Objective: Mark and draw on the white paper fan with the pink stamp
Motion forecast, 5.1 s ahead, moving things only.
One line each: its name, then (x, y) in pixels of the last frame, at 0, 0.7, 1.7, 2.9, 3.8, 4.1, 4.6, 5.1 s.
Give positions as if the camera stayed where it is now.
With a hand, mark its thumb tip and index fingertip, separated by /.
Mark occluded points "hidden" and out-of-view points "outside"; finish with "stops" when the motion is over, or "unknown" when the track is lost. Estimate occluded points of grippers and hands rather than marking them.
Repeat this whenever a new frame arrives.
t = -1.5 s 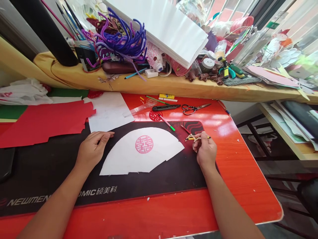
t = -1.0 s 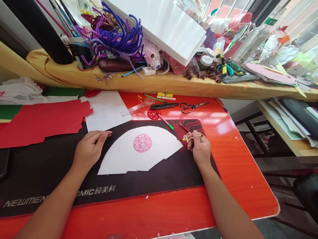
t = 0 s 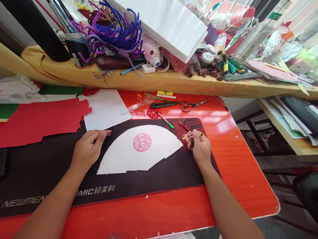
right hand: (194, 129)/(188, 137) (194, 128)/(188, 137) (194, 128)/(188, 137) (202, 127)/(195, 134) (204, 126)/(196, 134) (204, 126)/(196, 134) (204, 126)/(196, 133) (201, 127)/(195, 133)

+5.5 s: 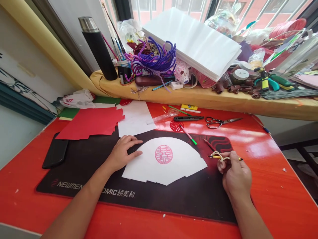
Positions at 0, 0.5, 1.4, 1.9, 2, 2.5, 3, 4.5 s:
yellow pencil with string: (226, 158) (226, 157) (208, 164) (207, 165) (206, 165) (215, 161) (216, 154) (213, 157)
right hand: (232, 149)/(223, 155) (236, 149)/(225, 155) (219, 155)/(208, 163) (217, 156)/(207, 163) (218, 156)/(207, 163) (228, 154)/(215, 159) (223, 147)/(212, 152) (218, 153)/(209, 155)

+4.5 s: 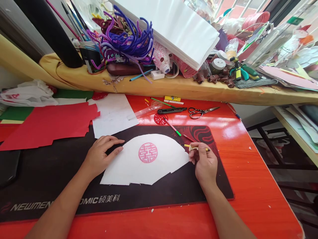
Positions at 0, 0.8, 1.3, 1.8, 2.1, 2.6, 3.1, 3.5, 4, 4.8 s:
yellow pencil with string: (196, 147) (202, 136) (180, 145) (176, 146) (176, 144) (172, 145) (190, 138) (182, 141) (173, 145) (170, 144)
right hand: (200, 143)/(192, 146) (209, 131)/(199, 134) (180, 145)/(174, 143) (175, 146)/(169, 145) (175, 143)/(169, 144) (171, 144)/(166, 143) (192, 136)/(185, 136) (183, 141)/(177, 139) (172, 144)/(166, 145) (169, 145)/(164, 145)

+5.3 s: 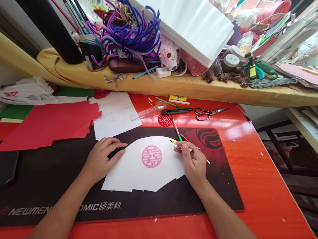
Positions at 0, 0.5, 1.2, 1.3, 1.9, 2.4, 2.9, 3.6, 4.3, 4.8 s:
yellow pencil with string: (181, 145) (186, 145) (188, 146) (183, 146) (176, 148) (177, 148) (175, 148) (177, 147) (190, 145) (202, 144)
right hand: (183, 144)/(176, 145) (190, 144)/(181, 144) (192, 144)/(183, 144) (185, 146)/(177, 145) (176, 147)/(169, 147) (176, 147)/(170, 147) (175, 148)/(169, 147) (177, 147)/(171, 147) (192, 141)/(185, 144) (207, 139)/(197, 141)

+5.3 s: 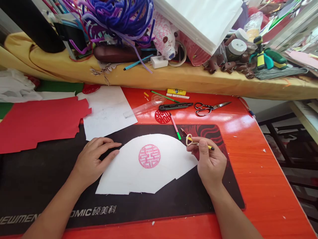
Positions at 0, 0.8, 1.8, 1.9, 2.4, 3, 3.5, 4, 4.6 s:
yellow pencil with string: (199, 143) (203, 135) (195, 144) (190, 148) (197, 148) (186, 151) (180, 151) (214, 130) (202, 138)
red pencil with string: (186, 135) (186, 135) (186, 135) (186, 135) (186, 135) (186, 135) (186, 135) (195, 145) (208, 126)
right hand: (200, 140)/(190, 140) (209, 131)/(197, 132) (200, 141)/(188, 140) (196, 145)/(184, 144) (202, 145)/(192, 144) (190, 150)/(180, 148) (179, 153)/(172, 149) (224, 124)/(209, 126) (208, 133)/(195, 133)

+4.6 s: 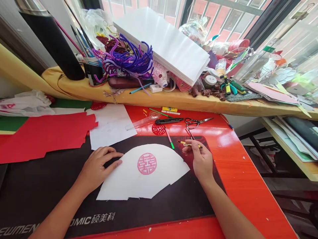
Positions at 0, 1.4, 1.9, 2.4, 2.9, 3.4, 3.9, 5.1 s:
yellow pencil with string: (190, 145) (181, 142) (183, 139) (189, 151) (193, 155) (210, 153) (199, 154) (197, 154)
red pencil with string: (191, 136) (191, 136) (191, 136) (191, 136) (191, 136) (194, 149) (190, 143) (190, 143)
right hand: (194, 140)/(185, 142) (183, 139)/(176, 140) (185, 137)/(179, 137) (194, 148)/(185, 149) (198, 151)/(188, 152) (221, 150)/(208, 149) (205, 151)/(194, 151) (202, 151)/(192, 152)

